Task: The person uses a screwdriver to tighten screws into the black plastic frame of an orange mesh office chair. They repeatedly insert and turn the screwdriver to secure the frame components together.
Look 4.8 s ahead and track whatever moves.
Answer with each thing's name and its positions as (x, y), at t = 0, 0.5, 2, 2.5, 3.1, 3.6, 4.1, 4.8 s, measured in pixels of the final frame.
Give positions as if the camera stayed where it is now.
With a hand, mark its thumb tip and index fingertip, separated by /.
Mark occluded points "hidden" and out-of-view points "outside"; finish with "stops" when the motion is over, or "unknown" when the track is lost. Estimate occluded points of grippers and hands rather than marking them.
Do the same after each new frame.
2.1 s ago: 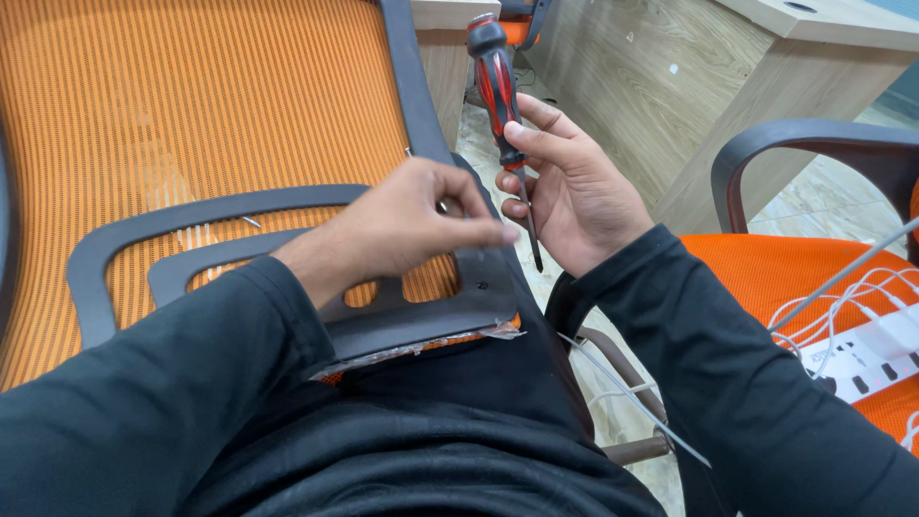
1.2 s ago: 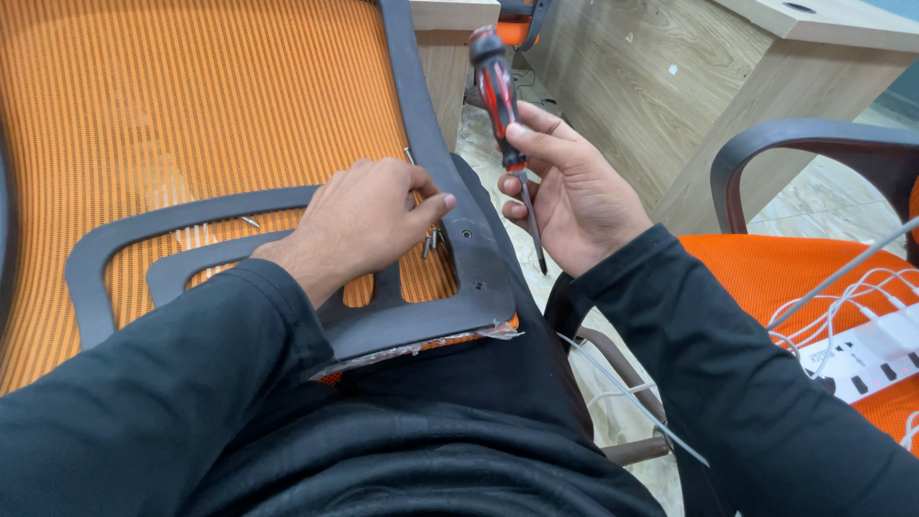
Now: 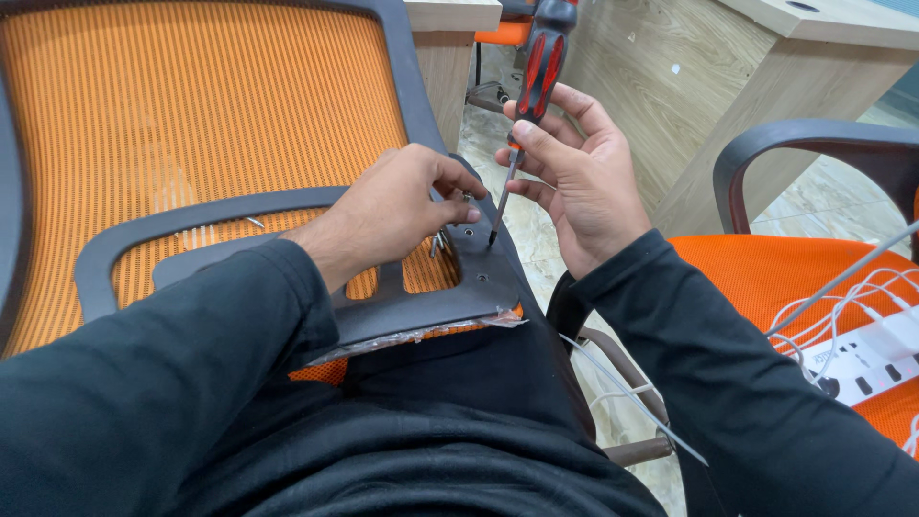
red and black screwdriver: (524, 124) (523, 123) (541, 100) (525, 105) (522, 116) (521, 110) (514, 111) (509, 114)
small metal screw: (468, 200) (475, 211) (478, 216) (483, 221) (482, 225) stops
left hand: (474, 217)/(478, 194) (474, 219)/(477, 205) (492, 230)/(479, 222) (495, 238)/(480, 231) (487, 237)/(493, 222) (488, 240)/(491, 224) (483, 240)/(482, 225) (491, 246)/(482, 235)
right hand: (523, 127)/(537, 88) (526, 123)/(538, 88) (530, 109)/(573, 58) (518, 113)/(550, 59) (504, 131)/(521, 77) (522, 122)/(524, 83) (507, 129)/(521, 82) (504, 129)/(512, 88)

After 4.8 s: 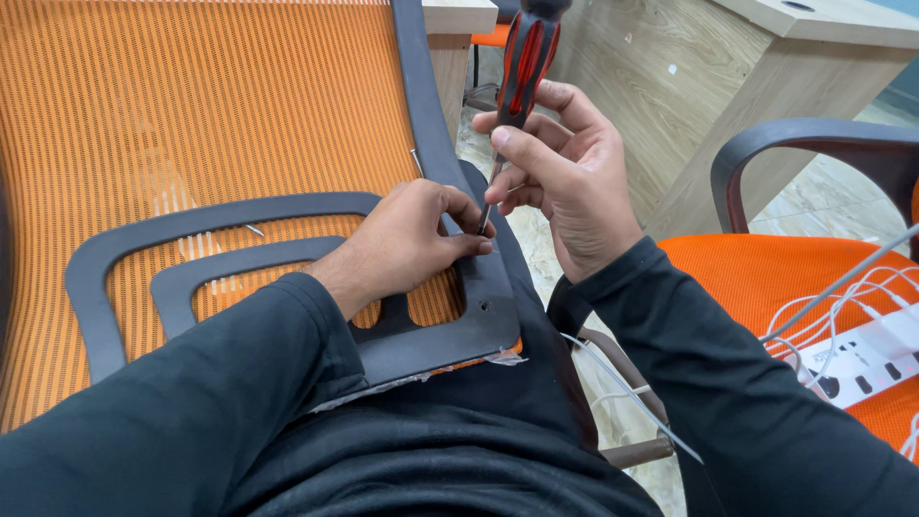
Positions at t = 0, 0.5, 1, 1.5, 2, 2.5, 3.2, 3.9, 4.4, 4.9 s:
right hand: (504, 135)/(513, 95) (495, 140)/(501, 91) (493, 145)/(504, 107) (487, 144)/(503, 112) (492, 141)/(500, 96) (488, 148)/(494, 93) (500, 138)/(501, 84) (505, 139)/(496, 90) (502, 140)/(504, 88) (506, 138)/(501, 85)

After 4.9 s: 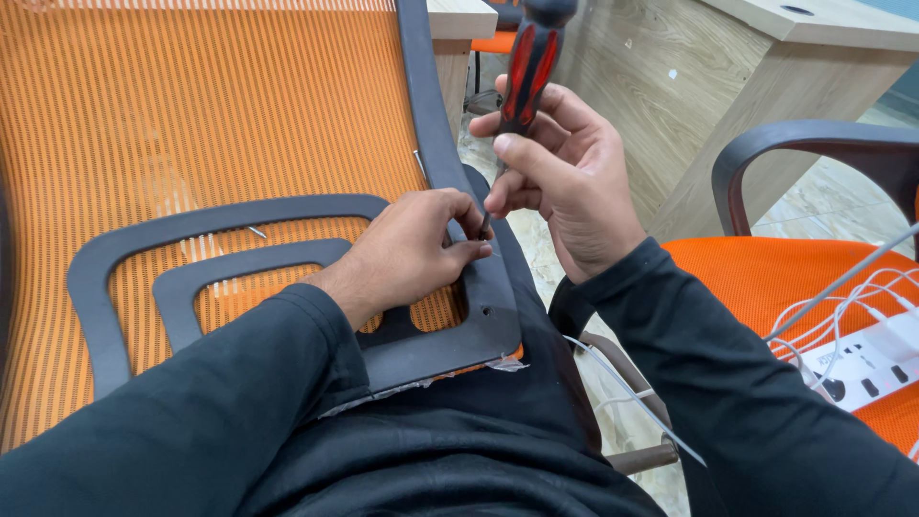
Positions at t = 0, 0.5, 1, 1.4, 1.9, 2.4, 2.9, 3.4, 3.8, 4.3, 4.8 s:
red and black screwdriver: (514, 125) (501, 125) (503, 129) (506, 130) (507, 133) (524, 127) (521, 133) (502, 133) (490, 134) (517, 128) (510, 124)
right hand: (506, 144)/(502, 91) (496, 147)/(504, 88) (494, 151)/(504, 95) (502, 152)/(498, 101) (482, 162)/(493, 105) (504, 143)/(507, 86) (522, 149)/(502, 89) (500, 156)/(496, 100) (487, 164)/(486, 105) (511, 153)/(504, 86) (506, 141)/(499, 99)

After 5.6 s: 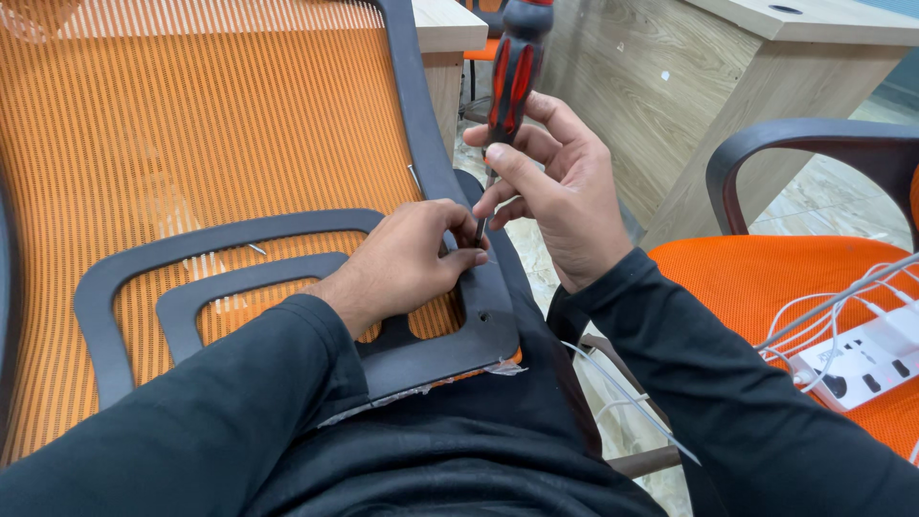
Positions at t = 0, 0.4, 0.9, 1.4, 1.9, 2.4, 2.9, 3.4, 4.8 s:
red and black screwdriver: (503, 134) (497, 134) (498, 136) (513, 137) (504, 129) (497, 132) (500, 137) (511, 134) (533, 135)
right hand: (496, 153)/(500, 99) (494, 155)/(501, 92) (481, 162)/(497, 100) (482, 164)/(501, 93) (495, 147)/(506, 87) (495, 153)/(490, 99) (475, 162)/(490, 101) (492, 149)/(499, 98) (507, 133)/(595, 41)

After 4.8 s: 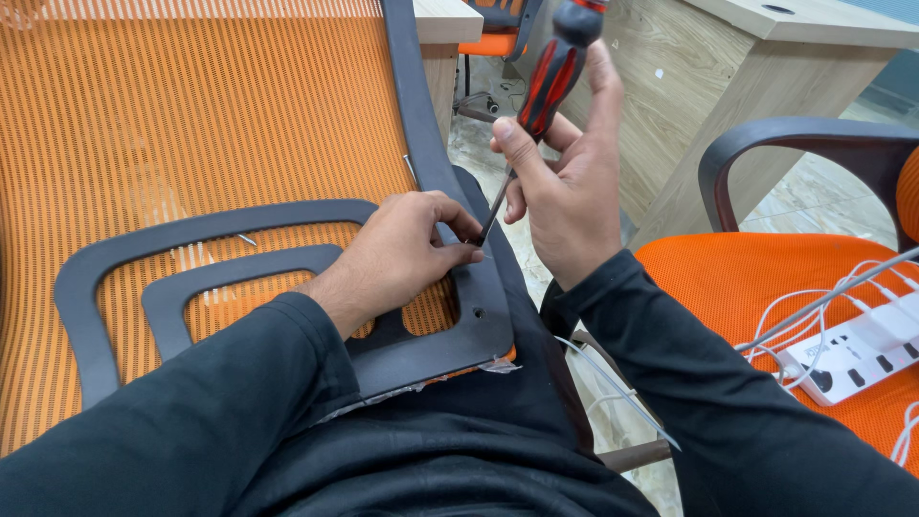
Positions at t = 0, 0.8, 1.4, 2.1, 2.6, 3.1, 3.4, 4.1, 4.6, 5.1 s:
red and black screwdriver: (530, 131) (527, 131) (499, 128) (501, 131) (486, 135) (487, 136) (487, 136) (484, 140) (490, 133) (506, 134)
right hand: (503, 128)/(593, 37) (498, 134)/(595, 40) (483, 156)/(539, 44) (485, 153)/(538, 53) (481, 164)/(520, 62) (471, 167)/(513, 61) (479, 164)/(513, 66) (461, 166)/(507, 64) (475, 155)/(509, 65) (470, 153)/(514, 69)

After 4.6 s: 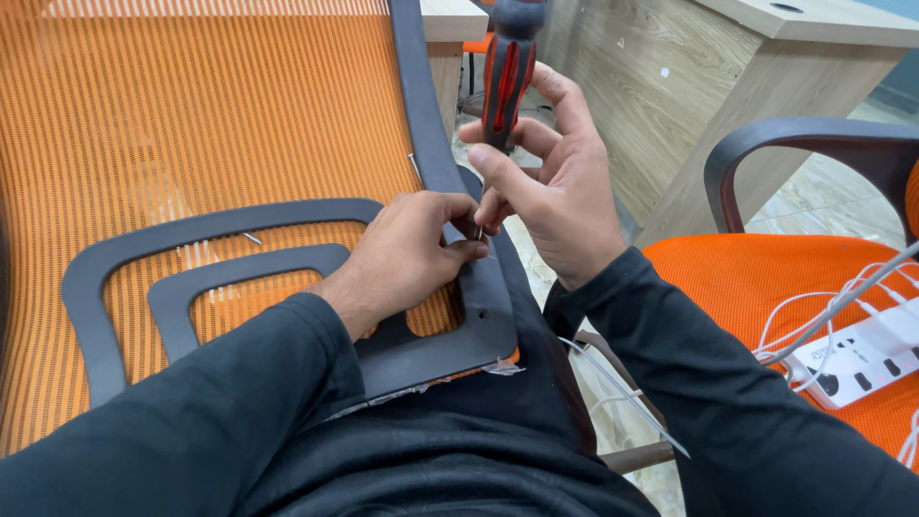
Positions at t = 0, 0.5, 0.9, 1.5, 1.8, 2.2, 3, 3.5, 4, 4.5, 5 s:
left hand: (485, 253)/(483, 231) (482, 255)/(480, 240) (485, 256)/(471, 237) (486, 261)/(466, 245) (487, 258)/(471, 248) (485, 258)/(467, 247) (476, 257)/(476, 246) (479, 259)/(476, 243) (474, 256)/(476, 247) (481, 260)/(473, 243) (472, 254)/(484, 244)
right hand: (482, 156)/(516, 66) (476, 154)/(521, 69) (480, 156)/(527, 58) (479, 155)/(539, 54) (493, 156)/(527, 63) (489, 152)/(521, 61) (480, 151)/(518, 77) (482, 156)/(519, 78) (494, 148)/(522, 79) (472, 166)/(509, 82) (481, 154)/(501, 96)

